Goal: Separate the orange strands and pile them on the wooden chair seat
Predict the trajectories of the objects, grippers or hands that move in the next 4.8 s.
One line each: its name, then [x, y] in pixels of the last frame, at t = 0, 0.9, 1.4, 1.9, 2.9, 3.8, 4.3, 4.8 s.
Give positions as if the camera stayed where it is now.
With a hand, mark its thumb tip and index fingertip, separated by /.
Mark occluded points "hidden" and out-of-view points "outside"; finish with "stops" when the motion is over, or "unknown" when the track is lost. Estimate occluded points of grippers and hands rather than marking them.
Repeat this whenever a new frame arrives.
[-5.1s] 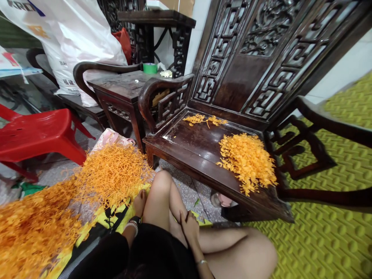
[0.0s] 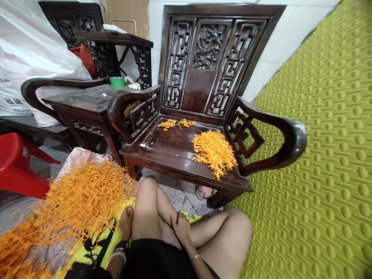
left hand: [130, 210]/[131, 208] [128, 206]/[128, 204] [129, 204]/[127, 201] [152, 203]/[137, 193] [150, 203]/[135, 193] stops
right hand: [173, 214]/[176, 214] [171, 214]/[176, 214] [178, 211]/[178, 210] [171, 219]/[176, 213] [170, 221]/[175, 214] [170, 220]/[175, 214] [169, 221]/[174, 214] [172, 215]/[173, 216]

